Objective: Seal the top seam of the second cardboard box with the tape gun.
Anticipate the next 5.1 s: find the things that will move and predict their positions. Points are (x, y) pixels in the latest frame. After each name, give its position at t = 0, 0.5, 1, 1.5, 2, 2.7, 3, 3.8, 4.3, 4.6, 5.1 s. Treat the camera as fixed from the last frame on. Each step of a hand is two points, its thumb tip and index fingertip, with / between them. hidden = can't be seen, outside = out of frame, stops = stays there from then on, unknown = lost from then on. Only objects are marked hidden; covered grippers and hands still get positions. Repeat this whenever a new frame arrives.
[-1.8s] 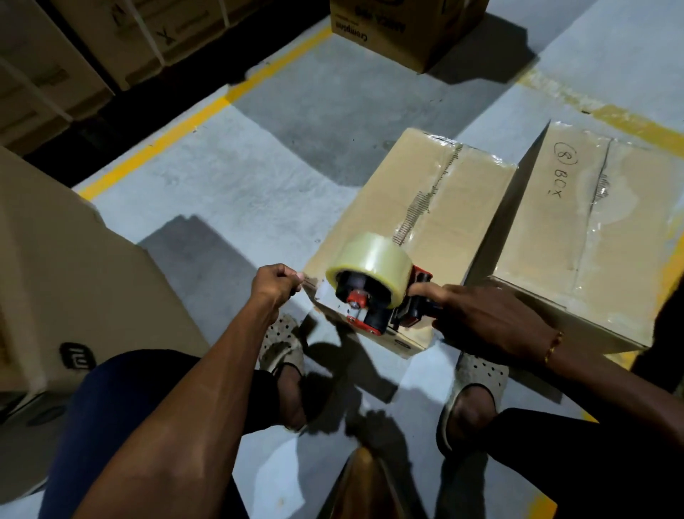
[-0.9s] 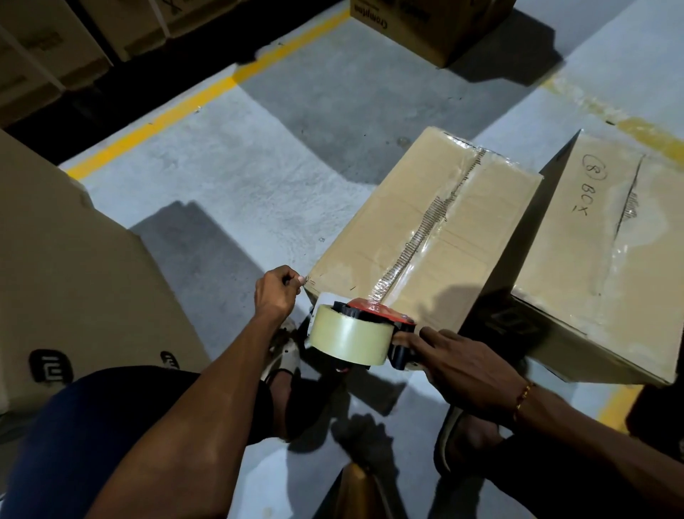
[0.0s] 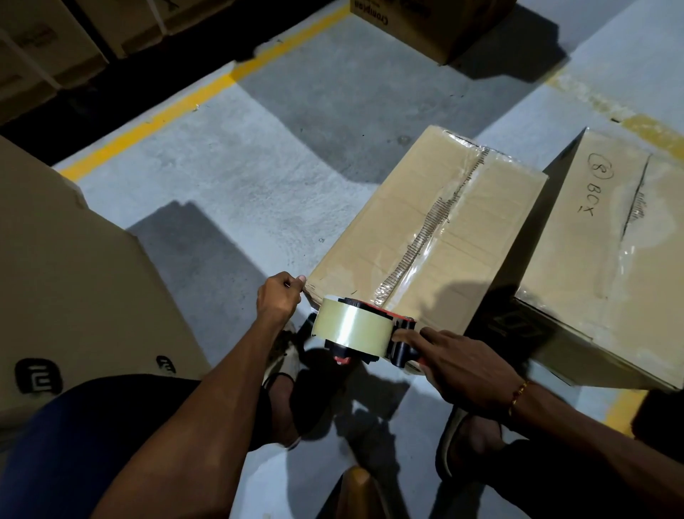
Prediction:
red and black tape gun: (360, 331) (366, 324) (365, 320) (361, 294) (400, 320) (395, 309) (386, 296) (409, 318) (419, 329) (419, 328) (425, 338)
cardboard box with clear-taped seam: (427, 232) (427, 232) (428, 232) (431, 221) (433, 220) (431, 216) (429, 211) (432, 212) (431, 213) (434, 211) (449, 216)
left hand: (300, 275)/(298, 293) (291, 285)/(294, 289) (313, 290)/(310, 280) (308, 269)/(312, 257) (318, 264)/(302, 260) (346, 291)/(343, 296) (338, 281)/(334, 281) (360, 309)/(361, 310) (368, 299)/(363, 304) (369, 295)/(352, 303) (451, 276)/(420, 294)
right hand: (415, 358)/(393, 327) (416, 355)/(389, 320) (406, 356)/(387, 317) (395, 333)/(381, 297) (445, 364)/(429, 327) (434, 353)/(421, 316) (424, 337)/(409, 300) (450, 360)/(435, 322) (468, 371)/(450, 332) (461, 372)/(448, 333) (460, 381)/(448, 344)

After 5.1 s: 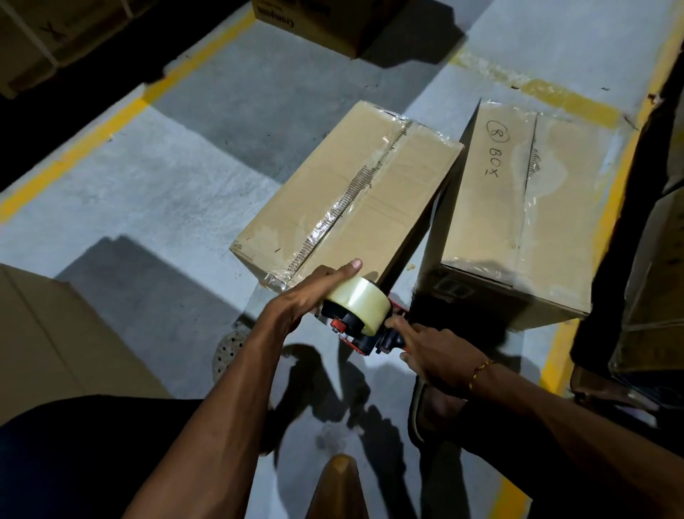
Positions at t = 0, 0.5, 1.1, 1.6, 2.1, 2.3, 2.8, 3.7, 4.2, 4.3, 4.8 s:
red and black tape gun: (361, 318) (382, 302) (395, 248) (338, 230) (324, 219) (319, 212) (312, 211) (330, 206) (359, 227) (369, 231) (401, 252)
cardboard box with clear-taped seam: (349, 200) (348, 205) (356, 203) (336, 200) (333, 198) (333, 197) (335, 194) (342, 198) (360, 229) (362, 229) (368, 224)
left hand: (362, 256)/(351, 278) (325, 270)/(323, 283) (358, 307)/(351, 295) (261, 306)/(265, 321) (274, 293)/(287, 303) (246, 287)/(257, 298) (271, 257)/(236, 251) (233, 223)/(223, 232) (268, 287)/(262, 301) (269, 286)/(264, 297) (294, 264)/(285, 258)
right hand: (398, 350)/(383, 319) (433, 325)/(409, 297) (422, 288)/(417, 257) (362, 269)/(359, 242) (338, 257)/(338, 230) (331, 251)/(332, 224) (321, 250)/(322, 224) (334, 247)/(339, 220) (352, 272)/(366, 248) (362, 277)/(374, 254) (386, 286)/(398, 269)

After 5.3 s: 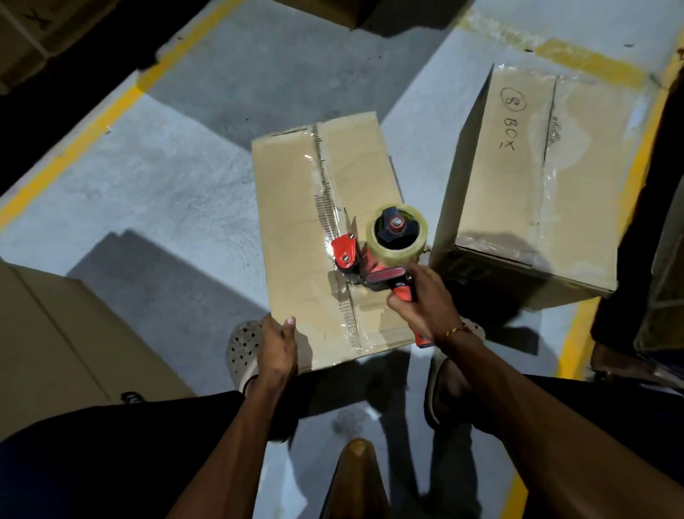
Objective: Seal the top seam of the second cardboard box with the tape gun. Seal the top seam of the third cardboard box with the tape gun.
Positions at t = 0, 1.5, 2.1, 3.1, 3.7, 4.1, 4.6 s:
red and black tape gun: (385, 257) (533, 201) stops
cardboard box with clear-taped seam: (333, 235) (332, 256) stops
left hand: (291, 315)/(282, 318) (506, 193)/(489, 181) (434, 246)/(437, 259) unknown
right hand: (391, 299)/(392, 279) (531, 239)/(534, 226) (511, 237)/(509, 233) unknown

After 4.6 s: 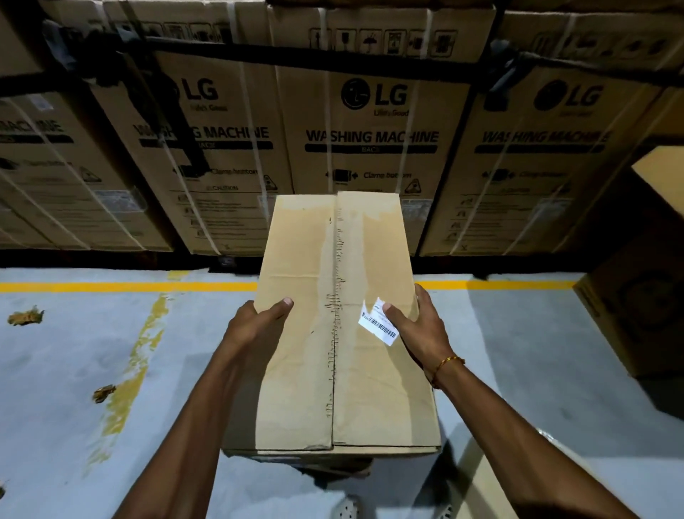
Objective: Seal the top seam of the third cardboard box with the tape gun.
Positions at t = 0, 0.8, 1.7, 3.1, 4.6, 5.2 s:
cardboard box with torn barcode label: (335, 316) (588, 411) (523, 508) outside outside outside
left hand: (290, 299)/(280, 307) (575, 390)/(521, 378) (515, 501)/(480, 479) (507, 518)/(483, 488) outside outside
right hand: (386, 302)/(402, 285) outside outside outside outside outside

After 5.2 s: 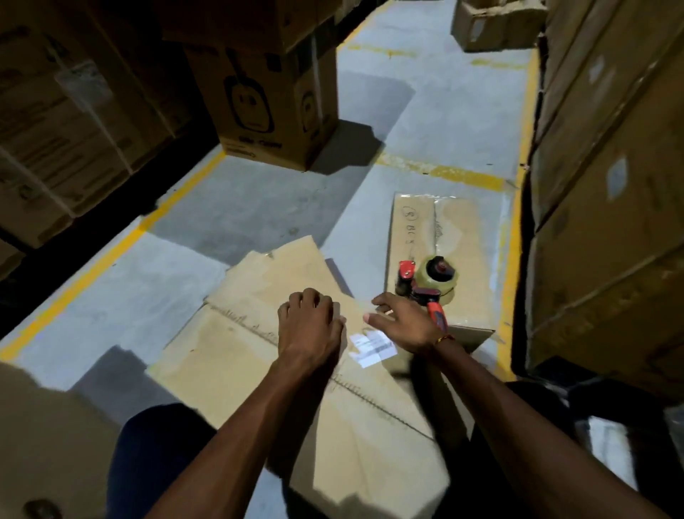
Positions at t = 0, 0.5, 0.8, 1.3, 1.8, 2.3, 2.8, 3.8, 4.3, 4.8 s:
red and black tape gun: (429, 285) (426, 286) (425, 291) (423, 271) (366, 246) (309, 250) (298, 248) (285, 249) (280, 257) (264, 283)
cardboard box with torn barcode label: (315, 385) (323, 361) stops
left hand: (339, 315)/(329, 310) (403, 282)/(393, 281) (398, 276)/(389, 277) (379, 249)/(378, 258) (347, 222)/(331, 231) (242, 288)/(250, 263) (208, 284)/(230, 298) (238, 306)/(244, 299) (207, 306)/(195, 306) (195, 299)/(196, 301)
right hand: (364, 316)/(372, 304) (440, 308)/(443, 310) (425, 315)/(438, 309) (428, 287)/(431, 290) (383, 288)/(392, 282) (295, 324)/(312, 336) (288, 326)/(315, 329) (292, 336)/(324, 327) (292, 342)/(325, 308) (284, 340)/(276, 305)

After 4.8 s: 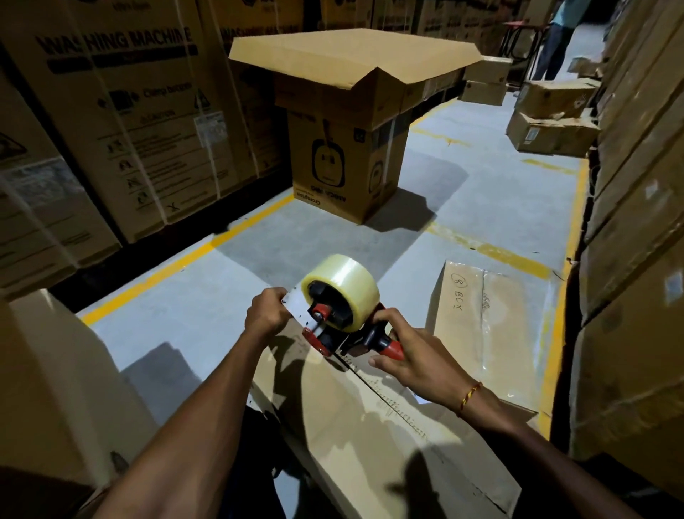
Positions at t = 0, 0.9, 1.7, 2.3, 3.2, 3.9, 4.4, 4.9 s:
red and black tape gun: (340, 310) (332, 301) (332, 305) (330, 306) (311, 325) (333, 347) (346, 351) (348, 342)
left hand: (284, 310)/(284, 312) (286, 303)/(281, 310) (279, 303)/(279, 309) (278, 310)/(275, 300) (274, 352)/(273, 348) (285, 328)/(271, 344) (296, 341)/(289, 316) (294, 341)/(290, 314)
right hand: (370, 357)/(371, 325) (352, 335)/(357, 312) (347, 338)/(352, 317) (347, 339)/(352, 318) (339, 360)/(335, 329) (373, 377)/(358, 345) (377, 387)/(370, 354) (380, 378)/(373, 346)

